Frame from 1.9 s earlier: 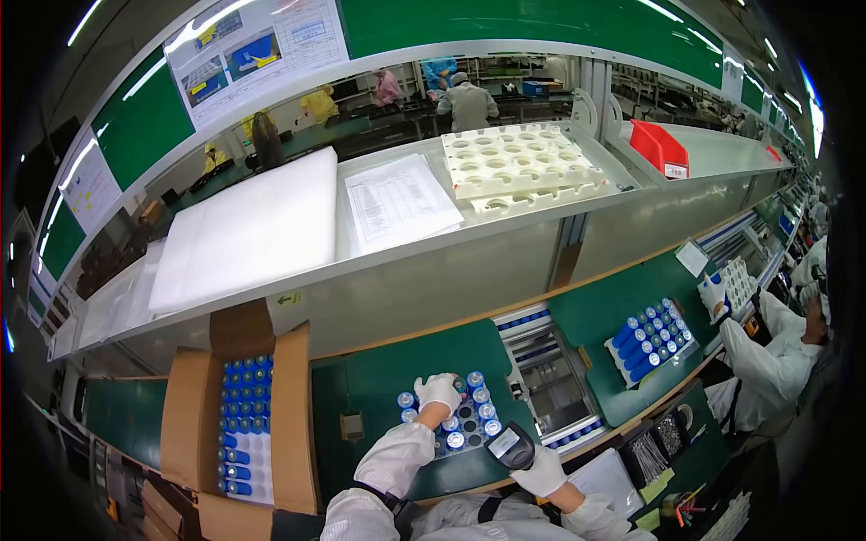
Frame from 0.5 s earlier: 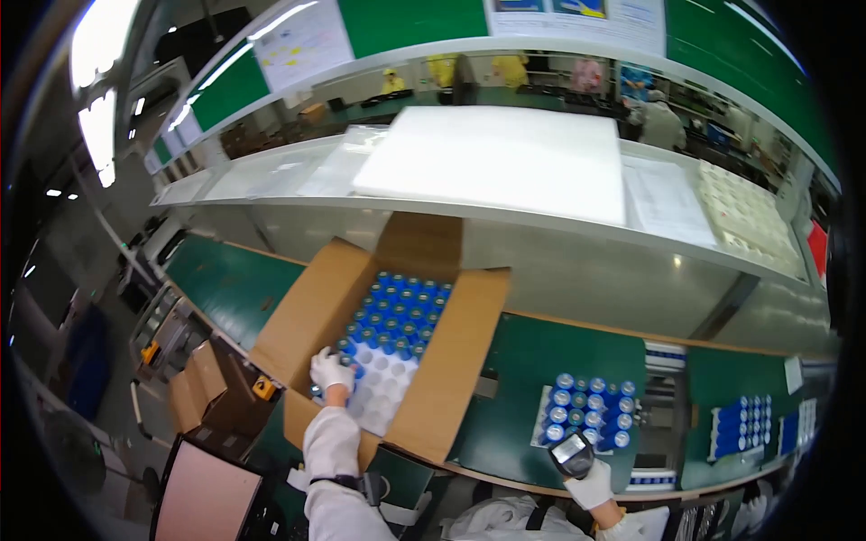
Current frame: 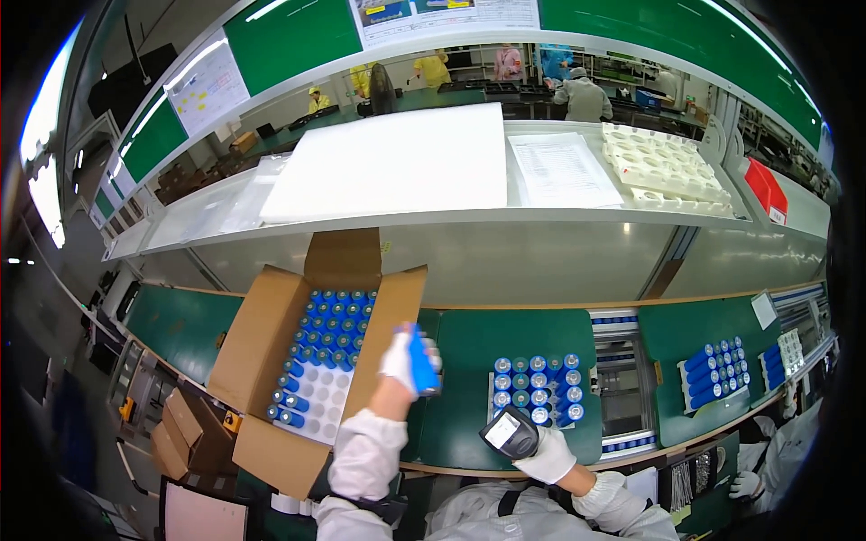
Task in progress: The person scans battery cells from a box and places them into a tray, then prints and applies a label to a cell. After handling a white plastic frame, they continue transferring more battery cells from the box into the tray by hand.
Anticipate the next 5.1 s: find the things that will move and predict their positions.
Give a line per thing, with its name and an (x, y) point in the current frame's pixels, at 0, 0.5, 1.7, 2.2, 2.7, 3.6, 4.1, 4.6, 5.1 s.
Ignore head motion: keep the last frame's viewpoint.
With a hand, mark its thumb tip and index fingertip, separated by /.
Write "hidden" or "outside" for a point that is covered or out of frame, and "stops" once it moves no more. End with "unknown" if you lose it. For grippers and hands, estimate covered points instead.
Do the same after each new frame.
black handheld barcode scanner: (510, 433) (557, 431) (588, 433) (572, 421) (535, 422) (492, 446) (546, 454) (588, 440) (590, 439)
blue cylindrical battery cell: (422, 362) (534, 370) (518, 391) (519, 398) stops
blue cylindrical battery cell: (292, 402) (292, 402) (292, 402) (292, 402) (292, 401) (406, 380) (522, 384) (548, 396) (519, 410)
left hand: (401, 325)/(414, 337) (535, 337)/(531, 341) (552, 390)/(541, 378) (369, 346)/(356, 339) (302, 412)/(290, 401) (395, 349)/(406, 357) (522, 353)/(526, 365) (555, 406)/(552, 385) (551, 406)/(541, 395)
right hand: (511, 456)/(513, 438) (551, 458)/(555, 443) (578, 455)/(583, 443) (561, 442)/(566, 432) (527, 440)/(533, 424) (506, 463)/(508, 437) (554, 468)/(563, 448) (582, 459)/(586, 445) (583, 463)/(588, 446)

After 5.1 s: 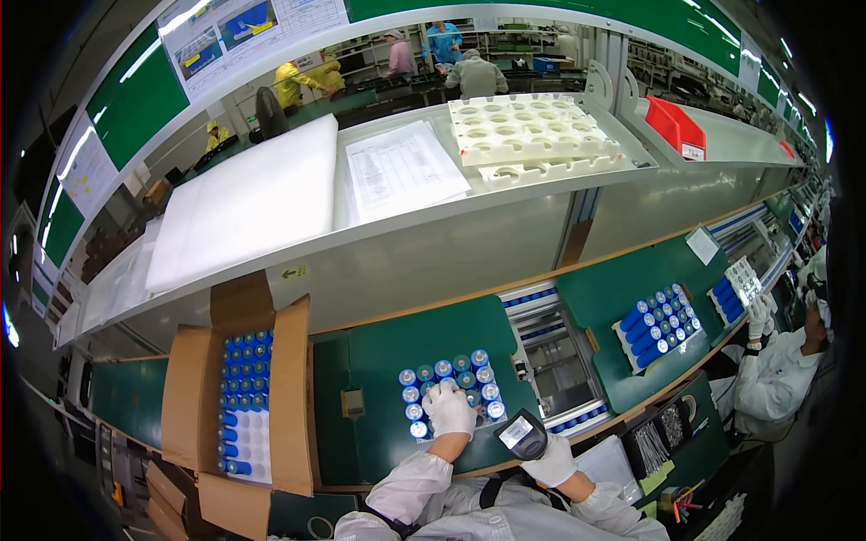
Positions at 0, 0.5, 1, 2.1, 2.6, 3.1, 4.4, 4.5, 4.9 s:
black handheld barcode scanner: (522, 434) (513, 422) (457, 428) (434, 462) (543, 414) (512, 365) (505, 360) (509, 371) (513, 381)
blue cylindrical battery cell: (235, 467) (235, 467) (240, 468) (360, 415) (476, 418) (477, 415) hidden hidden hidden
left hand: (477, 405)/(463, 396) (369, 400)/(354, 392) (244, 468)/(231, 461) (340, 382)/(346, 386) (488, 429)/(480, 408) (482, 424)/(468, 412) (496, 416)/(491, 391) (496, 415)/(492, 390) (485, 400)/(486, 383)
right hand: (520, 459)/(522, 441) (506, 442)/(509, 431) (456, 452)/(459, 439) (442, 485)/(443, 462) (529, 440)/(530, 432) (505, 390)/(505, 386) (504, 378)/(504, 383) (509, 387)/(507, 392) (515, 401)/(511, 405)

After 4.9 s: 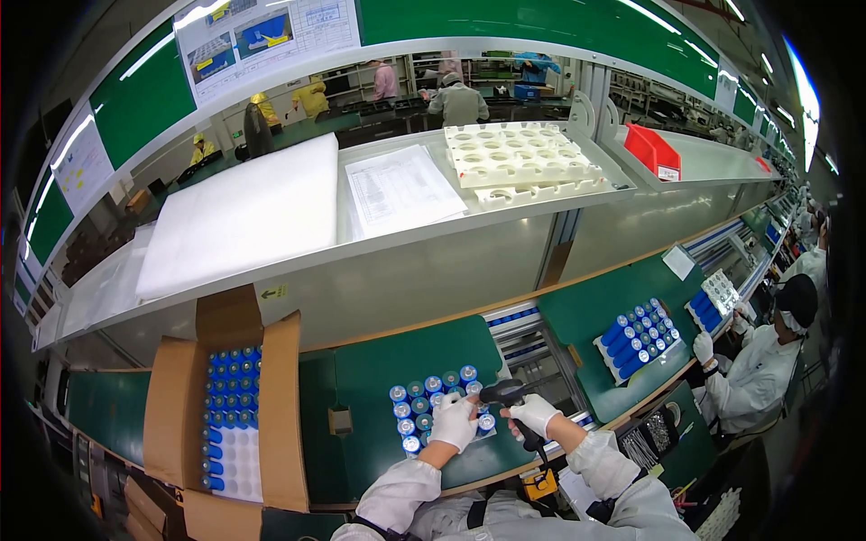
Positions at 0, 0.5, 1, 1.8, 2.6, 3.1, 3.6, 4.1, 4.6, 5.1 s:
black handheld barcode scanner: (503, 394) (511, 412) (479, 390) (461, 396) (468, 426) (417, 381) (421, 408) (436, 428) (435, 442) (467, 433)
left hand: (476, 414)/(477, 397) (462, 411)/(473, 394) (438, 432)/(446, 414) (444, 433)/(451, 414) (396, 432)/(405, 415) (407, 442)/(415, 422) (410, 439)/(419, 420) (405, 429)/(403, 415) (433, 454)/(406, 438) (431, 447)/(411, 436)
right hand: (506, 413)/(503, 417) (513, 433)/(511, 439) (475, 410)/(478, 416) (468, 414)/(469, 420) (473, 448)/(474, 451) (424, 397)/(423, 401) (430, 424)/(437, 430) (447, 448)/(449, 450) (444, 462)/(454, 465) (468, 457)/(467, 454)

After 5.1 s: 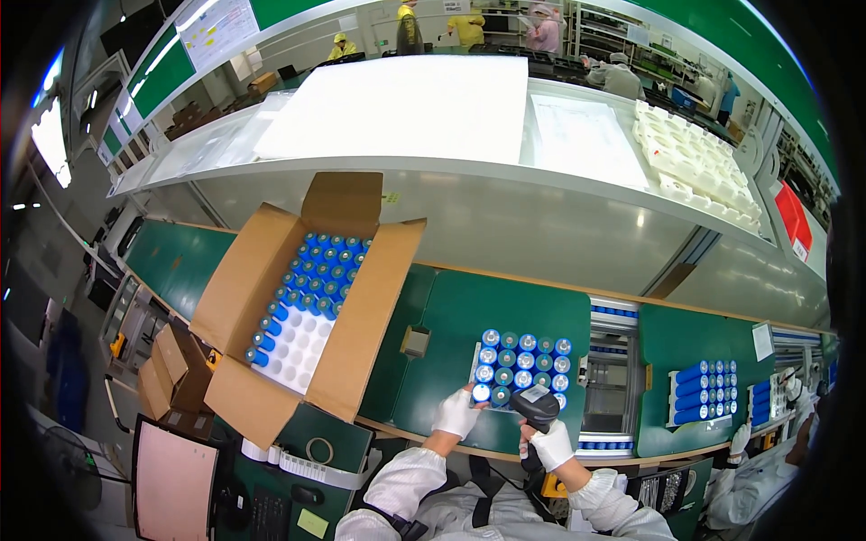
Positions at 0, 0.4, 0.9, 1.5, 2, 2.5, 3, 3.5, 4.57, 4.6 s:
black handheld barcode scanner: (536, 406) (492, 420) (349, 425) (320, 426) stops
strip of printed white labels: (314, 469) (314, 469) (314, 469) (320, 464) (304, 471) (303, 466) (301, 471) (295, 483) (300, 474) (300, 474)
small white barcode label: hidden hidden hidden hidden hidden hidden (329, 469) (335, 487) (515, 441) (526, 437)
left hand: (486, 403)/(474, 384) (462, 418)/(450, 399) (345, 533)/(344, 532) (363, 539)/(362, 535) (330, 476)/(315, 470) (332, 471)/(328, 469) (332, 471)/(327, 469) (331, 495)/(327, 488) (491, 422)/(491, 403) (508, 417)/(506, 397)
right hand: (520, 429)/(520, 426) (482, 440)/(484, 437) (367, 437)/(366, 418) (343, 463)/(348, 452) (332, 473)/(327, 465) (329, 467)/(327, 461) (327, 470)/(323, 467) (338, 489)/(335, 487) (510, 451)/(514, 450) (523, 447)/(526, 446)

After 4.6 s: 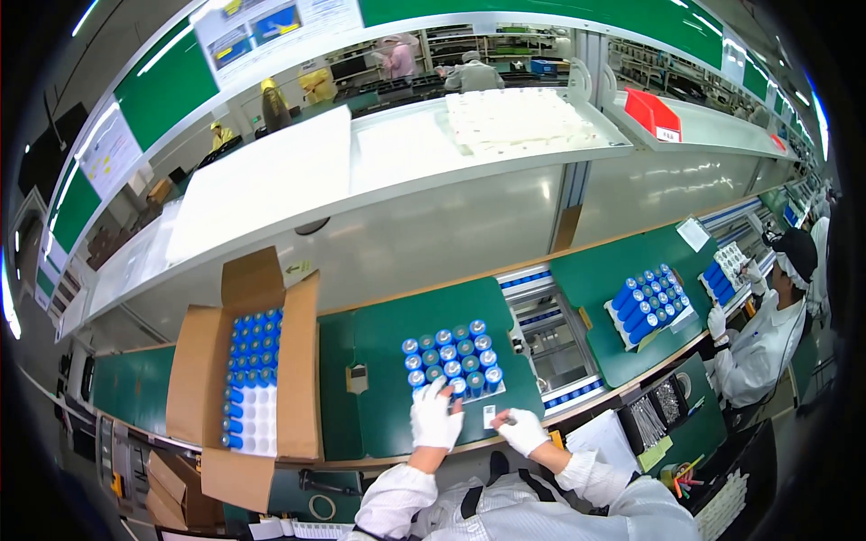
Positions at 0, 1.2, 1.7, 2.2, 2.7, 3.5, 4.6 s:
blue cylindrical battery cell: (487, 358) (425, 418) (380, 462) (384, 454) (399, 450) stops
small white barcode label: (490, 417) (491, 395) (416, 472) (413, 471) (416, 460) stops
left hand: (460, 404)/(450, 387) (397, 395)/(420, 390) (357, 447)/(372, 436) (365, 439)/(385, 428) (376, 423)/(400, 422) (380, 426)/(401, 425) (384, 427)/(399, 426)
right hand: (491, 426)/(495, 425) (494, 398)/(500, 401) (420, 476)/(423, 473) (419, 478)/(422, 475) (419, 465)/(423, 466) (421, 466)/(426, 468) (415, 462)/(427, 466)

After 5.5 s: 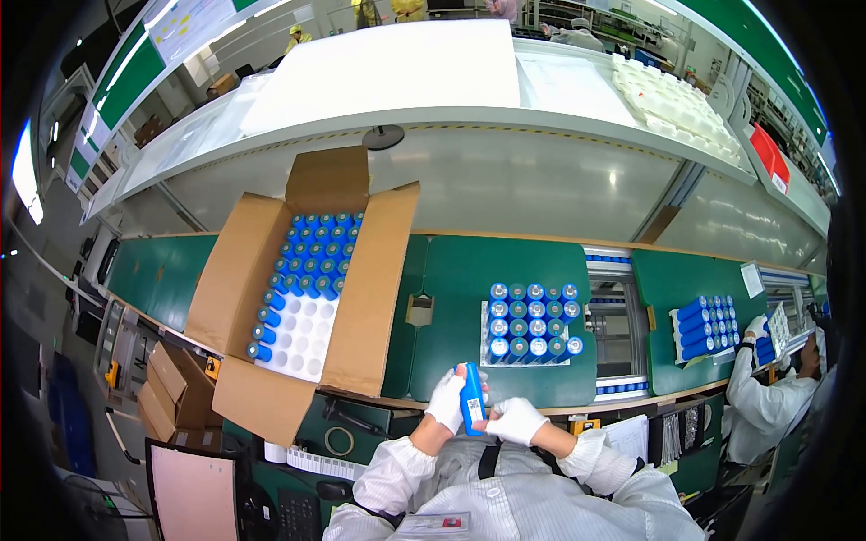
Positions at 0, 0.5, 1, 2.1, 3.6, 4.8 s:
blue cylindrical battery cell: (472, 399) (492, 396) (522, 391) (597, 325) (565, 330) (509, 320)
small white barcode label: (475, 410) (492, 408) (521, 406) hidden hidden hidden
white plastic cell tray: (529, 329) (529, 329) (529, 329) (529, 329) (529, 329) (501, 323)
left hand: (460, 364)/(474, 371) (478, 358)/(495, 366) (519, 357)/(525, 357) (459, 374)/(448, 353) (472, 397)/(447, 364) (441, 355)/(438, 346)
right hand: (473, 423)/(494, 430) (495, 427)/(515, 438) (535, 374)/(549, 383) (591, 334)/(606, 316) (557, 335)/(569, 328) (539, 363)/(537, 354)

